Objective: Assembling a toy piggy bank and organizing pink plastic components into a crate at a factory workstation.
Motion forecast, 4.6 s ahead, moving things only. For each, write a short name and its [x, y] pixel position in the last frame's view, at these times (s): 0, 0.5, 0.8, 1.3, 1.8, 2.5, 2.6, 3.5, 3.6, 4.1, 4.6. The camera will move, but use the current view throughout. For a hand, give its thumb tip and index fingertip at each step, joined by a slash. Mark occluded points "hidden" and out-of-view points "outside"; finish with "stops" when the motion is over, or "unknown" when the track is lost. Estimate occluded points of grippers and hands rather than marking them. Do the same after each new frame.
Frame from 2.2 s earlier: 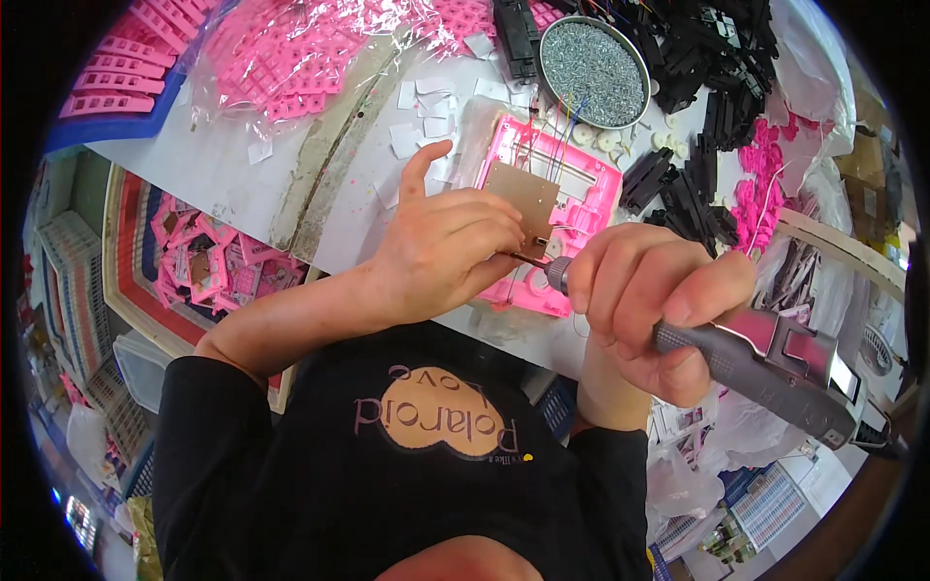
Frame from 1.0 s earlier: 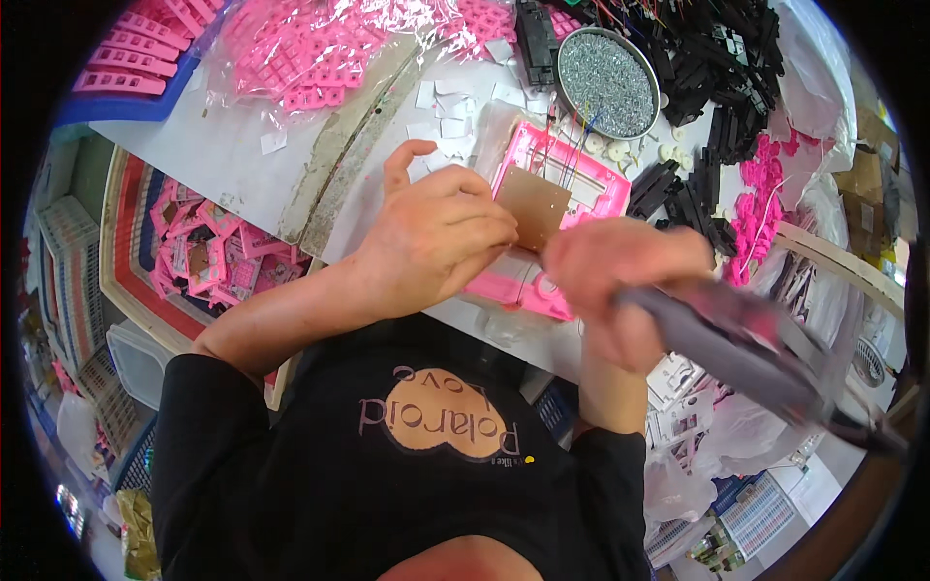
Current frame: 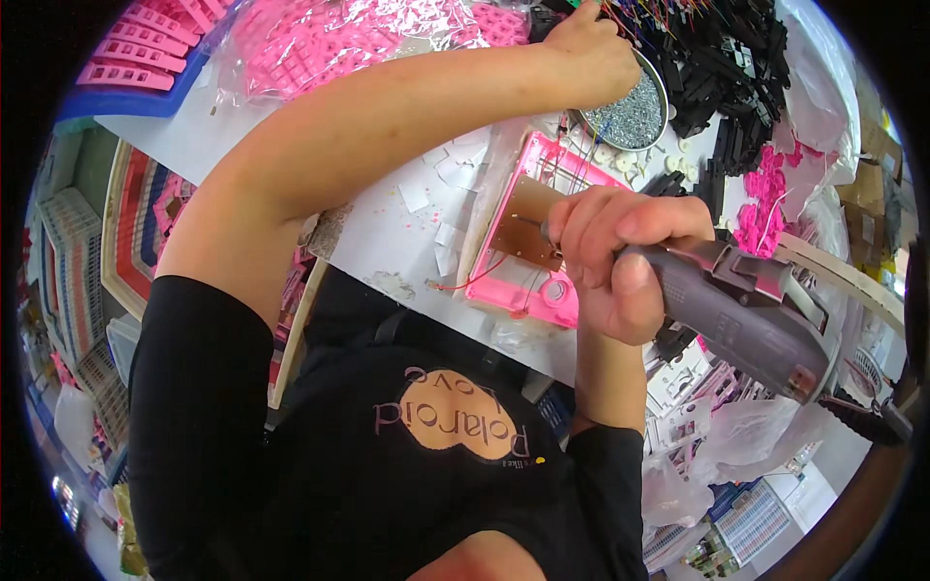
gray electric screwdriver: [705, 301] [686, 267] [735, 332] [775, 343] [834, 203] stops
left hand: [610, 76]/[599, 75] [540, 124]/[531, 106] [506, 236]/[517, 223] [515, 309]/[526, 267] [456, 312]/[461, 279] [494, 255]/[507, 242] [498, 251]/[508, 235] [508, 265]/[511, 256] [508, 264]/[511, 255] [508, 262]/[516, 258] [500, 262]/[513, 254]
right hand: [612, 273]/[640, 225] [555, 213]/[589, 189] [704, 353]/[711, 260] [762, 327]/[782, 260] [732, 322]/[789, 332] [514, 269]/[520, 231] [518, 266]/[524, 238] [536, 256]/[533, 257] [538, 261]/[535, 261] [541, 268]/[539, 263] [548, 264]/[546, 262]

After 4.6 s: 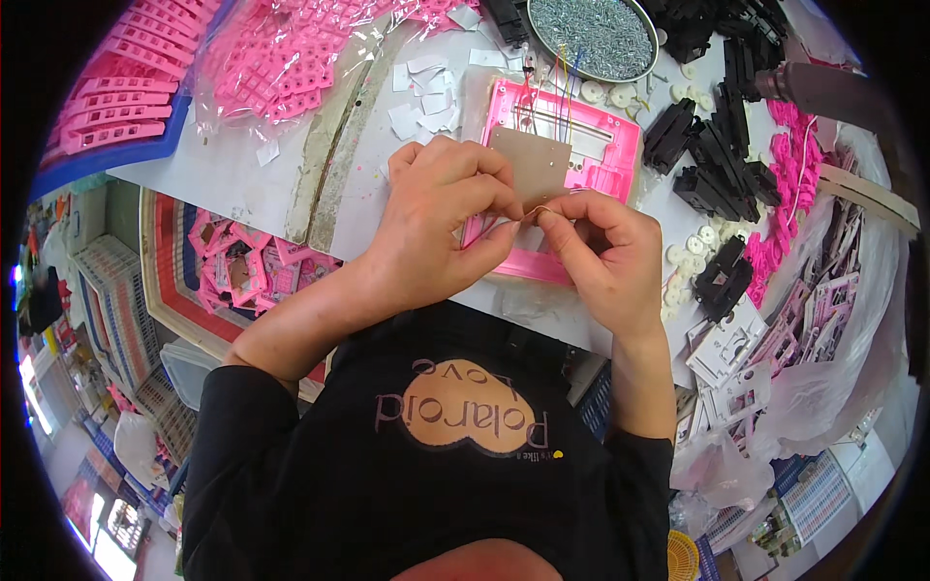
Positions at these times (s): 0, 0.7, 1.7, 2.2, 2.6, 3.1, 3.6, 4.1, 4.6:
small brown wired switch board: hidden hidden hidden hidden hidden [507, 238] [504, 234] [502, 231] [493, 216]
left hand: [496, 226]/[505, 214] [503, 226]/[510, 217] [515, 230]/[515, 221] [514, 231]/[510, 225] [511, 232]/[514, 223] [511, 225]/[520, 212] [499, 231]/[510, 217] [438, 250]/[457, 198] [469, 207]/[495, 188]
right hand: [548, 220]/[547, 219] [542, 224]/[543, 221] [542, 223]/[547, 202] [537, 236]/[543, 218] [539, 234]/[548, 224] [516, 260]/[523, 241] [523, 257]/[516, 233] [535, 271]/[517, 237] [505, 290]/[500, 233]

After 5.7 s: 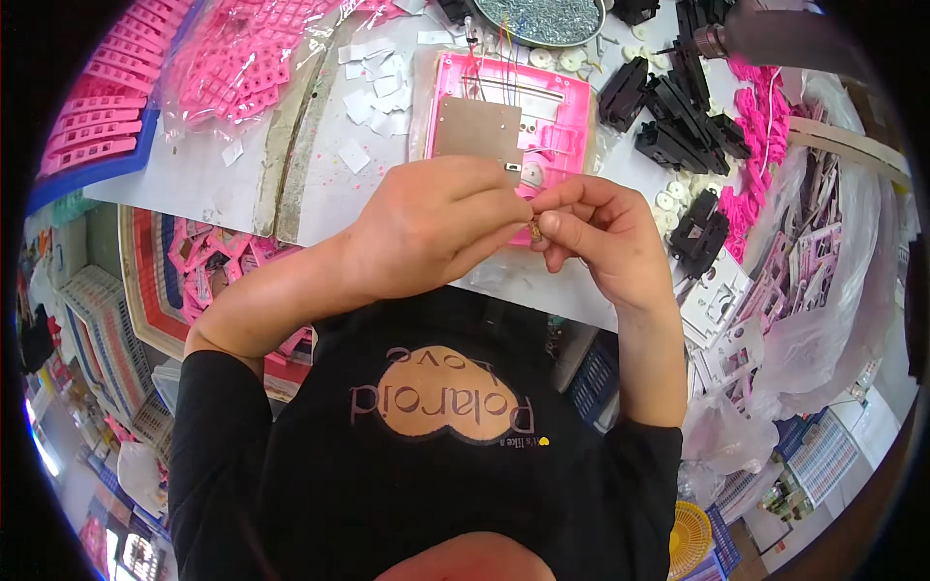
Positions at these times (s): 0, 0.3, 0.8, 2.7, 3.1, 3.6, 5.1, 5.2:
small brown wired switch board: [535, 229] hidden hidden [450, 196] stops
left hand: [504, 220]/[515, 209] [520, 233]/[541, 210] [491, 249]/[493, 239] [475, 47]/[479, 22] [471, 55]/[476, 26] [480, 68]/[460, 64] [524, 126]/[515, 121] [525, 141]/[517, 133]
right hand: [542, 218]/[530, 201] [553, 236]/[549, 227] [541, 249]/[555, 243] [496, 157]/[479, 126] [495, 156]/[478, 124] [494, 176]/[474, 127] [541, 167]/[545, 157] [540, 169]/[542, 157]

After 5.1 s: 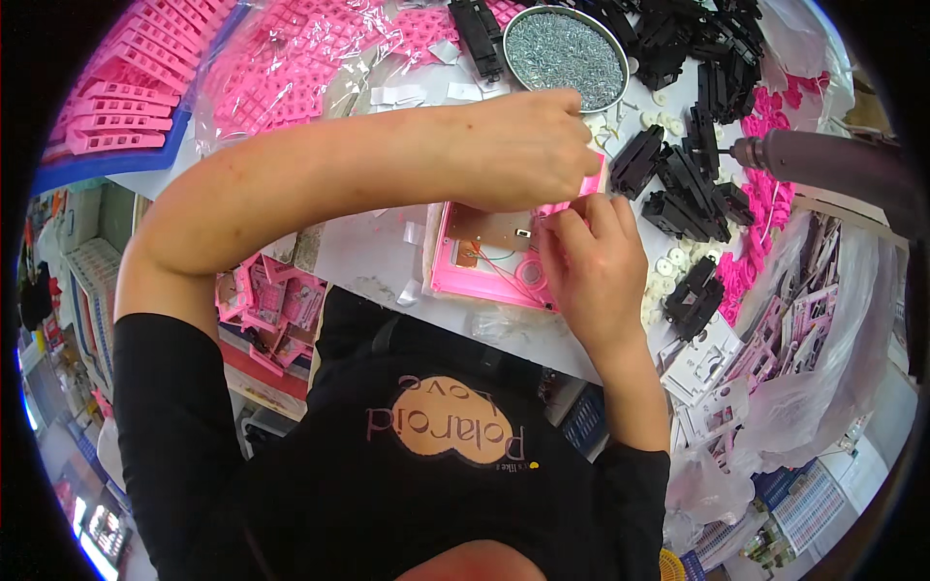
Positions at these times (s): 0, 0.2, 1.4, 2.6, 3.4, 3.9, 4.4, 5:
left hand: [540, 189]/[533, 183] [540, 204]/[533, 195] [538, 170]/[533, 160] [473, 97]/[451, 85] [501, 169]/[497, 153] [491, 194]/[503, 188] [496, 185]/[503, 176] [488, 168]/[492, 163]
right hand: [552, 230]/[556, 223] [550, 233]/[554, 223] [560, 210]/[557, 193] [558, 229]/[554, 198] [532, 171]/[535, 172] [545, 215]/[531, 177] [553, 225]/[543, 183] [624, 170]/[660, 161]

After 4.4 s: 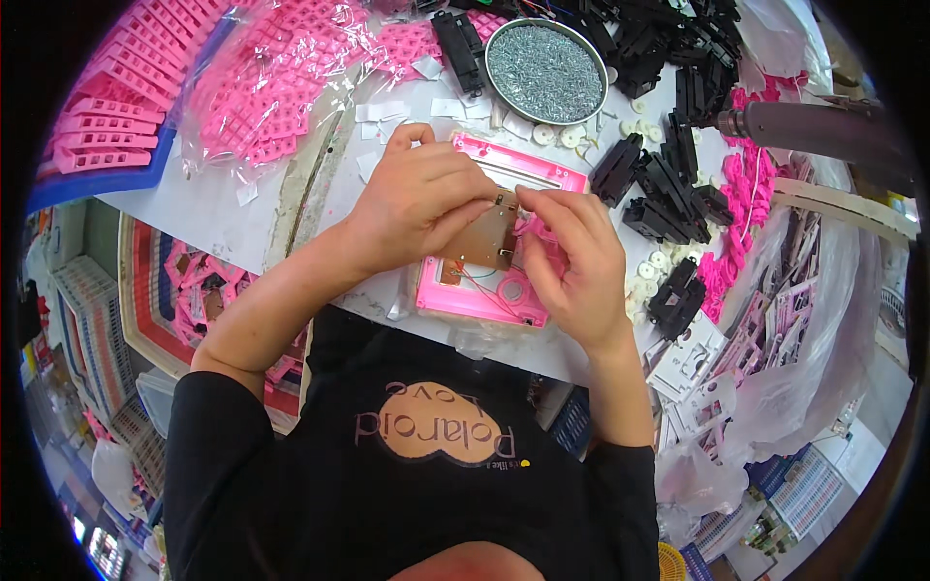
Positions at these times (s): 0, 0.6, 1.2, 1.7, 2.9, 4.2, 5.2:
gray electric screwdriver: [817, 129] [817, 129] [817, 129] [817, 129] [817, 129] [703, 258] [695, 285]
black plastic feeder mechanism: [615, 168] [616, 162] [497, 227] [494, 234] [499, 233] [502, 227] [492, 233]
left hand: [480, 200]/[487, 192] [472, 184]/[476, 179] [464, 190]/[469, 181] [473, 217]/[476, 204] [467, 254]/[499, 206] [466, 258]/[499, 207] [482, 257]/[502, 212]
right hand: [536, 237]/[526, 198] [604, 179]/[639, 168] [533, 259]/[528, 203] [527, 258]/[511, 213] [530, 261]/[520, 213] [581, 233]/[598, 159] [485, 254]/[529, 197]

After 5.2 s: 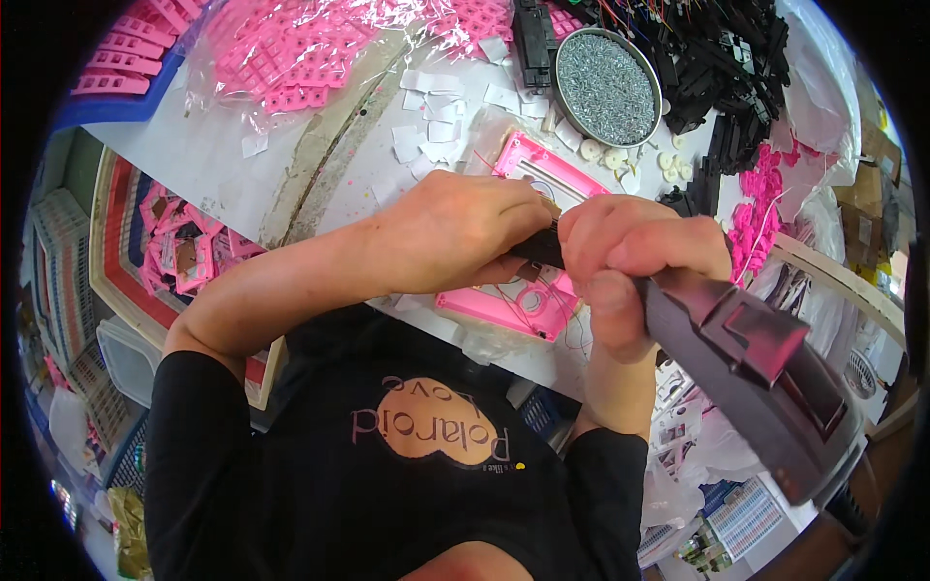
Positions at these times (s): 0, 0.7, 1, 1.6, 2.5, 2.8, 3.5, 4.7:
gray electric screwdriver: [719, 341] [862, 237] [862, 237] [862, 237] [791, 343] [782, 360] [756, 250] [832, 248]
black plastic feeder mechanism: [535, 245] [558, 227] [576, 191] [571, 190] [601, 201] [601, 201] [582, 196] hidden
left hand: [509, 263]/[542, 224] [499, 245]/[526, 173] [508, 231]/[535, 158] [536, 181]/[545, 150] [577, 223]/[586, 219] [569, 247]/[584, 243] [556, 210]/[580, 183] [353, 324]/[369, 284]
right hand: [576, 294]/[630, 246] [575, 253]/[591, 210] [610, 168]/[608, 176] [574, 214]/[588, 179] [787, 333]/[814, 271] [768, 380]/[791, 307] [662, 178]/[683, 177] [714, 278]/[727, 265]

